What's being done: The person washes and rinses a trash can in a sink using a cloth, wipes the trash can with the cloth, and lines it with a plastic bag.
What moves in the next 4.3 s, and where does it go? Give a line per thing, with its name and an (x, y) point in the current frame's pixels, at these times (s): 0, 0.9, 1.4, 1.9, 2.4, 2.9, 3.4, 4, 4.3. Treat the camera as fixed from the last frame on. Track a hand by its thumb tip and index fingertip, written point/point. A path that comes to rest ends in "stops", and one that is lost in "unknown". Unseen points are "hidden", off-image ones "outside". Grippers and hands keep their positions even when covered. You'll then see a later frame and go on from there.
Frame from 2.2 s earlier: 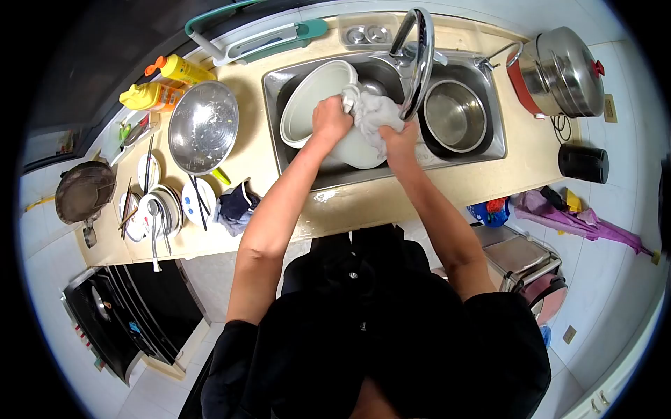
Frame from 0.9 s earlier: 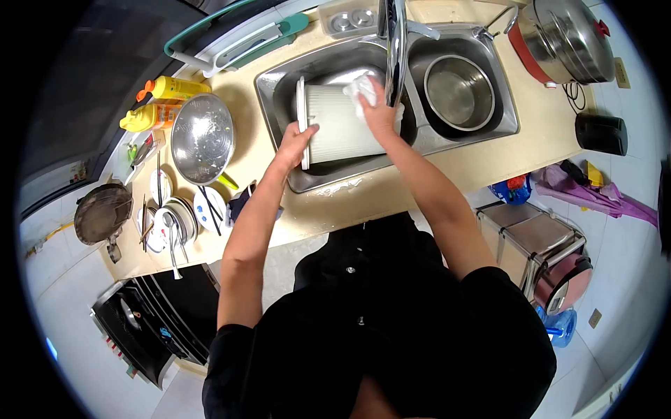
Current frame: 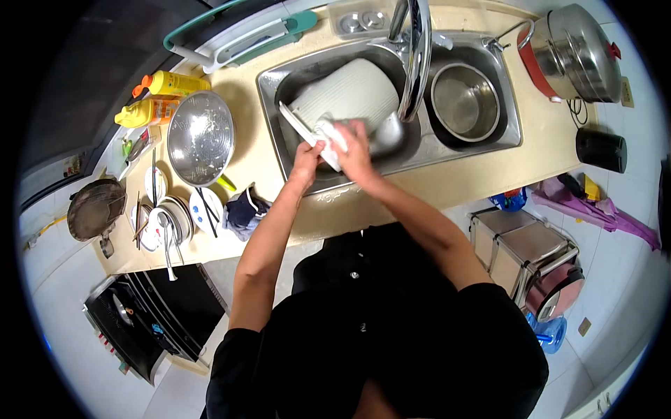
white cloth: (331, 136) (331, 108) (337, 109) (386, 104) (397, 139) (397, 146) (383, 145) stops
left hand: (321, 138)/(328, 139) (289, 117)/(301, 116) (321, 120)/(321, 123) (320, 124)/(320, 125) (310, 136)/(309, 136) (324, 139)/(320, 141) (333, 162)/(341, 157) (341, 147)/(347, 146) (352, 139)/(349, 143)
right hand: (332, 143)/(336, 125) (340, 111)/(352, 95) (344, 114)/(359, 101) (394, 91)/(407, 80) (399, 90)/(391, 91) (390, 122)/(390, 121) (436, 48)/(434, 53) (405, 75)/(415, 65) (384, 95)/(395, 84)

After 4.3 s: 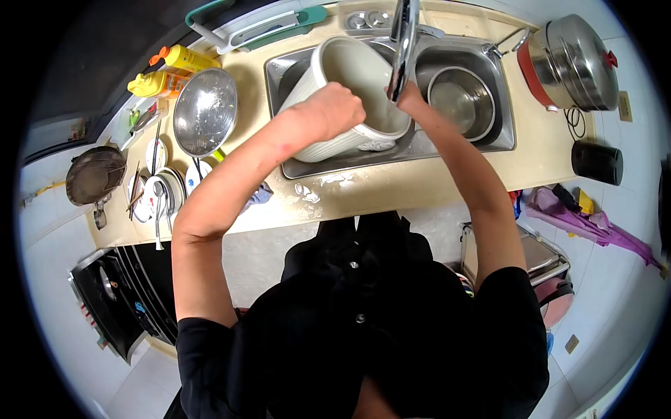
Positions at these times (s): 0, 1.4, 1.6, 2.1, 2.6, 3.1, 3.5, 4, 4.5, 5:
white ribbed trash can: (344, 100) (324, 111) (312, 111) (299, 113) (297, 116) (298, 118) (325, 104) (326, 109) (321, 123) (316, 121)
round metal sink stopper: (356, 21) (354, 20) (353, 20) (353, 21) (343, 104) (349, 107) (354, 105) (363, 102) (374, 98) hidden
left hand: (344, 117)/(341, 122) (285, 163)/(285, 163) (273, 169)/(275, 163) (256, 176)/(259, 165) (263, 180)/(265, 166) (268, 182)/(270, 169) (295, 155)/(294, 152) (352, 131)/(346, 135) (350, 135)/(348, 136) (356, 132)/(353, 132)
right hand: (382, 88)/(394, 80) (359, 19)/(358, 11) (355, 21)/(354, 12) (350, 39)/(347, 27) (348, 105)/(339, 95) (352, 124)/(342, 106) (350, 104)/(345, 105) (360, 118)/(349, 121) (377, 121)/(373, 118) (415, 96)/(403, 81)

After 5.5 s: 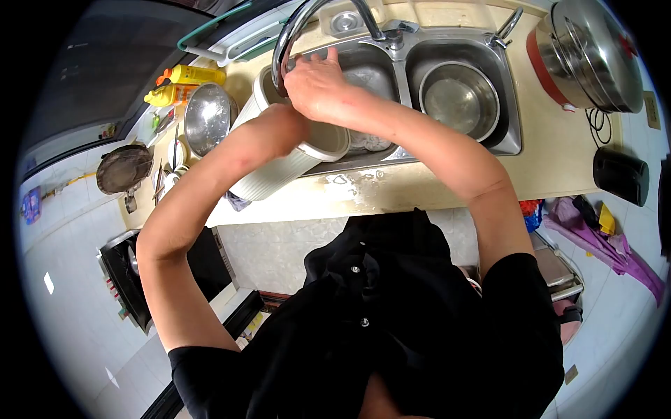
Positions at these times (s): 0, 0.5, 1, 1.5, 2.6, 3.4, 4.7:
white ribbed trash can: (288, 141) (325, 100) (317, 116) (316, 119) (329, 111) (326, 107) (295, 156)
curved chrome faucet spout: (294, 23) (292, 42) stops
left hand: (282, 137)/(291, 137) (300, 146)/(303, 145) (314, 174)/(323, 155) (314, 123)/(315, 112) (275, 97)/(272, 97) (279, 73)/(287, 82) (294, 96)/(302, 98)
right hand: (302, 89)/(298, 82) (364, 76)/(385, 69) (361, 110)/(367, 113) (360, 111)/(367, 117) (376, 79)/(387, 89) (385, 80)/(383, 90) (312, 120)/(312, 123)

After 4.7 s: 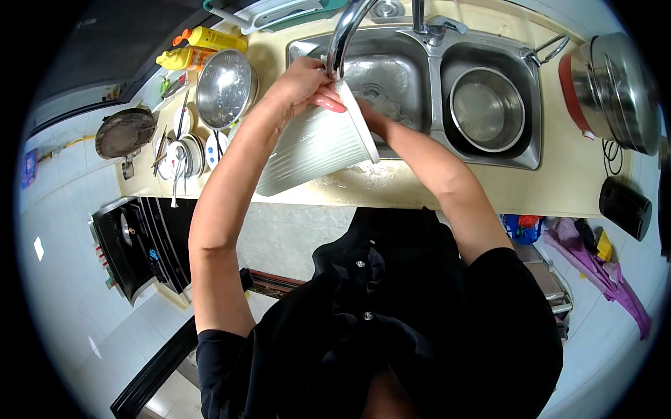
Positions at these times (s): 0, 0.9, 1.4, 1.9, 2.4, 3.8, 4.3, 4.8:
white ribbed trash can: (317, 138) (361, 108) (362, 95) (376, 98) (369, 86) (283, 137) (273, 154) (273, 162)
left hand: (335, 74)/(341, 78) (363, 136)/(356, 119) (360, 148)/(322, 107) (329, 112)/(330, 102) (318, 105)/(321, 102) (306, 49)/(292, 56) (299, 66)/(281, 68) (218, 187)/(192, 142)
right hand: (335, 102)/(333, 105) (407, 91)/(408, 88) (394, 80)/(370, 73) (375, 75)/(371, 48) (392, 144)/(390, 137) (322, 149)/(324, 140) (308, 180)/(310, 167) (306, 223)/(309, 220)

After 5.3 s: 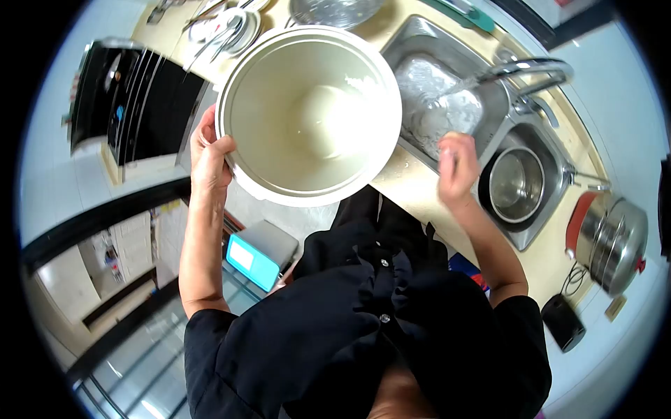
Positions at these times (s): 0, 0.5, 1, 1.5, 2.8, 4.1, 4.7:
white ribbed trash can: (308, 115) (204, 155) (275, 171) (297, 180) stops
white cloth: (431, 131) (431, 131) (430, 112) (439, 104) (426, 118) (434, 122) (451, 116)
left hand: (233, 143)/(233, 105) (199, 222)/(192, 204) (284, 198)/(284, 196) (306, 200)/(309, 205) (428, 125)/(428, 119) (413, 87)/(406, 75) (478, 135)/(475, 133)
right hand: (442, 149)/(445, 142) (422, 132)/(434, 131) (427, 113)/(446, 110) (426, 112)/(443, 119) (556, 111)/(555, 116) (460, 137)/(456, 137) (464, 108)/(451, 106)

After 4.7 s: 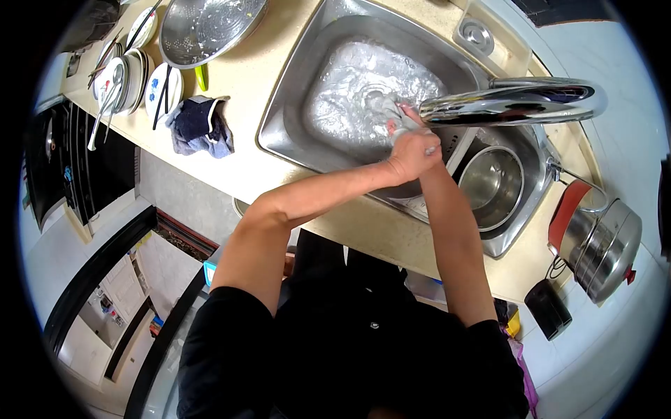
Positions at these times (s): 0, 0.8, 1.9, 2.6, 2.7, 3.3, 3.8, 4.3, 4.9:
white cloth: (401, 119) (389, 118) (386, 123) (389, 118) (389, 124) (381, 125) (396, 121) (379, 135) (382, 123)
left hand: (438, 150)/(433, 146) (369, 116)/(367, 110) (426, 133)/(419, 125) (364, 94)/(352, 89) (384, 107)/(376, 100) (371, 91)/(360, 90) (387, 149)/(382, 138) (371, 109)/(377, 116) (353, 94)/(383, 96)
right hand: (418, 102)/(400, 101) (406, 124)/(398, 128) (416, 108)/(392, 106) (413, 127)/(408, 136) (413, 118)/(399, 125) (403, 118)/(396, 114) (400, 119)/(381, 136) (401, 117)/(373, 123) (408, 119)/(378, 107)

